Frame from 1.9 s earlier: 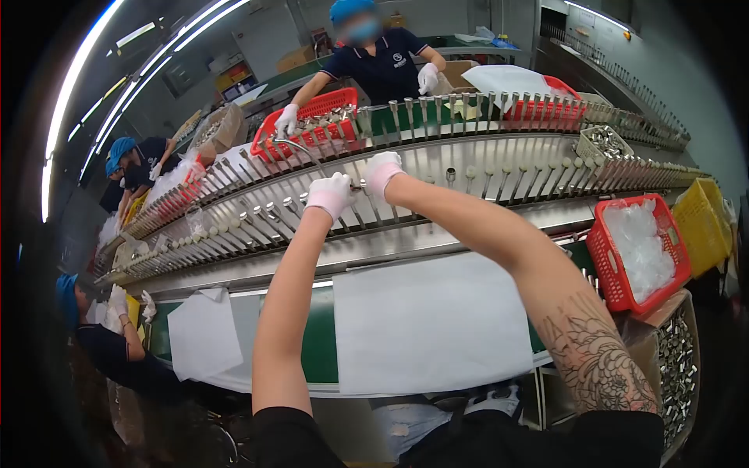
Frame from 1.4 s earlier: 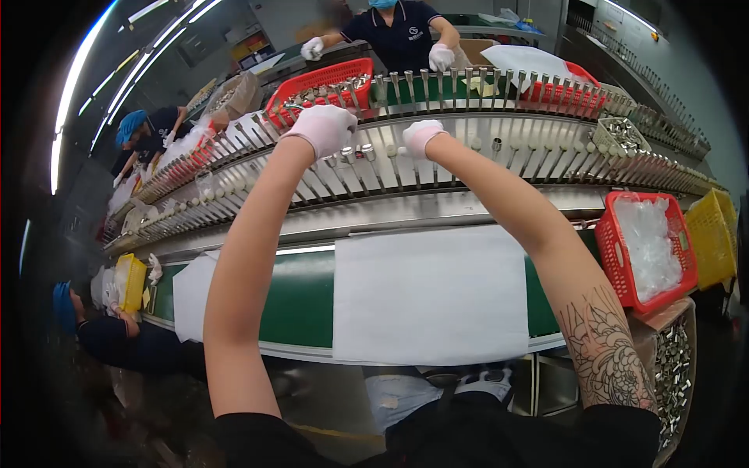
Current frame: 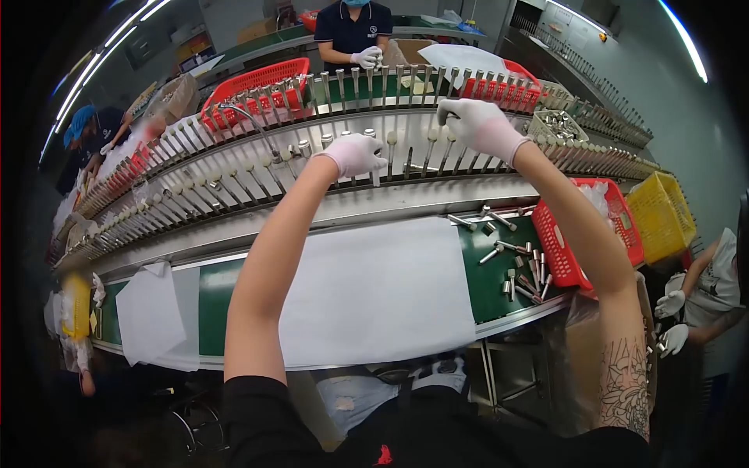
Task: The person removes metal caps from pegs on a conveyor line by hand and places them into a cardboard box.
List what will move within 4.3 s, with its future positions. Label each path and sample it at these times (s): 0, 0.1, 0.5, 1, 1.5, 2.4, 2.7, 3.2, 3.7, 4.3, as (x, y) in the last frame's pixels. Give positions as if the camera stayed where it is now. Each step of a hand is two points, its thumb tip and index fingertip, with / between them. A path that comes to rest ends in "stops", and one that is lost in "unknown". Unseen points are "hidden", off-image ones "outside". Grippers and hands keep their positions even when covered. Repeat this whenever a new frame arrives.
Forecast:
metal peg rod with cap: (376, 174) (395, 176) (351, 211) (303, 254) (265, 290) (266, 362) (377, 301) (428, 260) (377, 258) (375, 261)
bunch of metal caps: (446, 115) (430, 116) hidden hidden hidden (581, 128) (473, 305) (499, 272) (448, 258) (445, 255)
left hand: (383, 160)/(370, 154) (400, 165)/(387, 157) (301, 167)/(288, 161) (356, 187)/(339, 190) (266, 292)/(259, 301) (284, 364)/(288, 367) (393, 308)/(403, 315) (447, 255)/(458, 250) (406, 241)/(412, 224) (402, 244)/(408, 224)
right hand: (445, 121)/(442, 117) (428, 128)/(429, 125) (401, 141)/(404, 129) (471, 135)/(474, 130) (492, 129)/(497, 118) (565, 135)/(567, 137) (483, 285)/(474, 286) (513, 258)/(500, 257) (488, 239)/(460, 225) (477, 238)/(456, 227)

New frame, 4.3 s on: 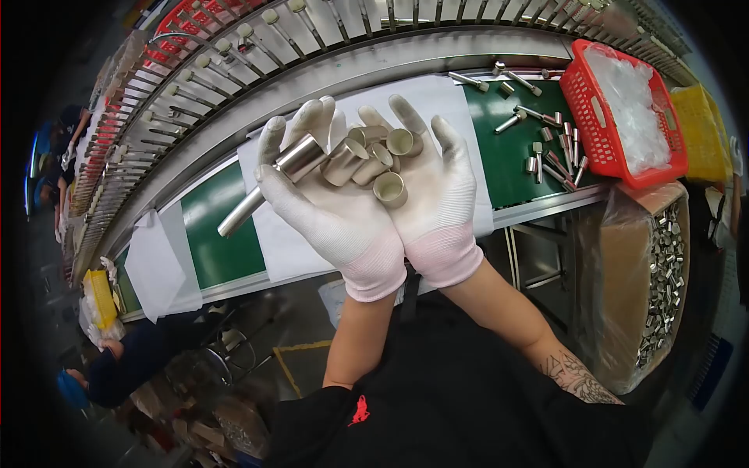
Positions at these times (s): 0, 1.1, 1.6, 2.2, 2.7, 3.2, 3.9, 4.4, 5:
metal peg rod with cap: (272, 186) (368, 208) (434, 113) (491, 103) stops
bunch of metal caps: (372, 161) (401, 254) (601, 290) hidden hidden hidden hidden hidden hidden
left hand: (262, 171)/(286, 122) (385, 222)/(420, 219) (473, 134)/(478, 152) (284, 285)/(300, 283) (281, 285)/(299, 282) (301, 295)/(319, 290) (335, 232)/(330, 219) (340, 228)/(337, 212) (338, 227)/(335, 212)
right hand: (444, 119)/(400, 101) (402, 230)/(400, 231) (619, 278)/(604, 275) (678, 291)/(685, 301) (672, 237)/(681, 231) (666, 165)/(668, 161) (665, 171)/(664, 173) (688, 233)/(695, 244) (676, 246)/(682, 254)

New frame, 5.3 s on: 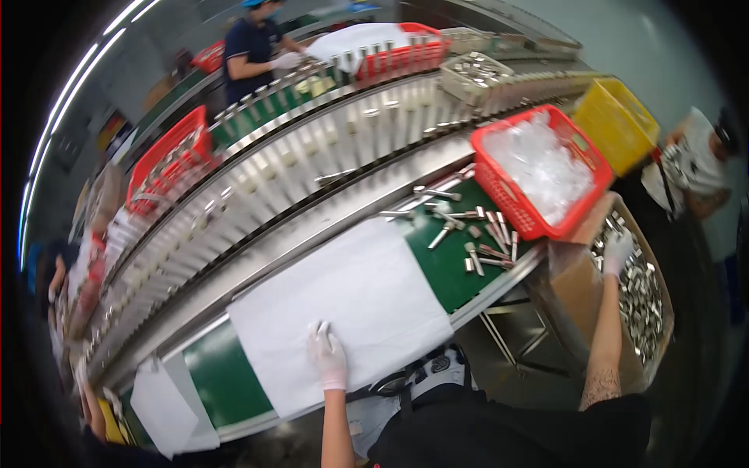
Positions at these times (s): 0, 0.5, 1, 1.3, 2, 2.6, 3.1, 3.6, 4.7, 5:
bunch of metal caps: hidden hidden hidden hidden hidden hidden hidden (274, 168) (350, 284) (322, 302)
left hand: (330, 337)/(326, 326) (328, 338)/(324, 327) (306, 226)/(300, 213) (315, 149)/(311, 154) (202, 364)/(201, 358) (181, 242)/(176, 243) (191, 381)/(189, 377) (195, 239)/(181, 237) (245, 295)/(269, 278) (273, 318)/(276, 287)
right hand: (616, 232)/(624, 228) (469, 139)/(470, 131) (433, 71)/(438, 74) (516, 132)/(505, 114) (375, 119)/(378, 117) (392, 89)/(409, 88) (229, 206)/(233, 191) (276, 176)/(278, 175) (367, 250)/(342, 265) (359, 264)/(329, 261)

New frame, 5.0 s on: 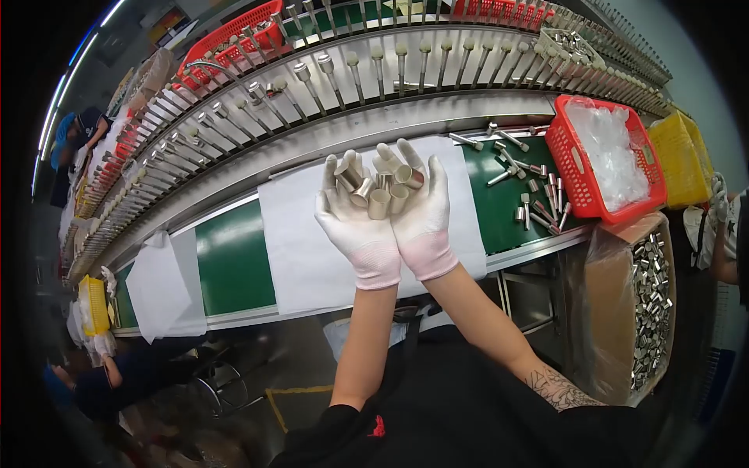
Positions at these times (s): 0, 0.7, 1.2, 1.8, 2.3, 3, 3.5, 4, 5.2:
bunch of metal caps: (380, 187) (531, 193) (670, 288) hidden hidden hidden hidden hidden hidden
left hand: (319, 191)/(333, 158) (528, 175)/(534, 162) (546, 221)/(555, 232) (289, 298)/(299, 306) (297, 237)/(308, 249) (318, 67)/(311, 73) (356, 44)/(353, 46) (400, 57)/(387, 43) (325, 316)/(336, 327)
right hand: (434, 160)/(402, 147) (549, 188)/(544, 172) (677, 285)/(676, 281) (586, 351)/(592, 355) (504, 337)/(514, 328) (362, 56)/(367, 52) (395, 33)/(403, 33) (430, 31)/(444, 31) (541, 24)/(542, 23)

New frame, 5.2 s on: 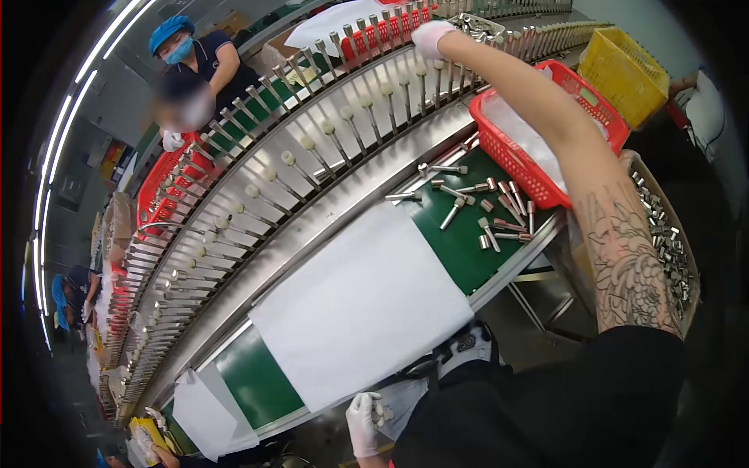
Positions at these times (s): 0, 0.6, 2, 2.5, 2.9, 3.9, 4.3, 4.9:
bunch of metal caps: (380, 412) (314, 341) hidden hidden hidden hidden hidden hidden
left hand: (363, 392)/(378, 398) (275, 357)/(280, 329) unknown
right hand: (428, 49)/(428, 47) (343, 297)/(315, 303) unknown

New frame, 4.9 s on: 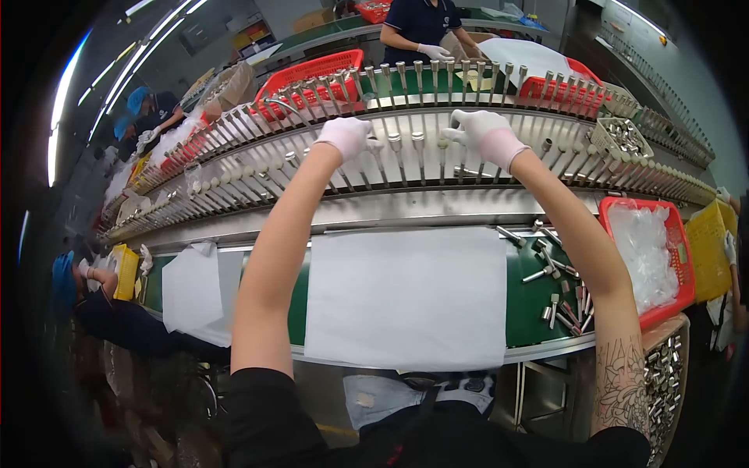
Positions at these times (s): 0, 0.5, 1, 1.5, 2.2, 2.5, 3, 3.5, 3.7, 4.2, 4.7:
bunch of metal caps: (454, 122) (489, 132) (521, 143) (550, 155) (587, 146) (602, 143) (623, 139) (472, 257) (461, 254) (478, 250) (501, 250)
left hand: (382, 145)/(364, 136) (415, 142)/(402, 129) (339, 174)/(336, 178) (433, 142)/(429, 126) (502, 147)/(494, 142) (522, 147)/(515, 142) (588, 108)/(575, 100) (435, 242)/(453, 227) (414, 250)/(431, 224) (458, 244)/(432, 209) (445, 247)/(454, 213)
right hand: (450, 131)/(462, 128) (446, 143)/(459, 138) (504, 72)/(515, 88) (553, 141)/(546, 144) (563, 149)/(570, 150) (583, 145)/(596, 151) (617, 119)/(617, 128) (519, 237)/(496, 228) (523, 239)/(494, 221) (529, 239)/(505, 217) (540, 241)/(525, 222)

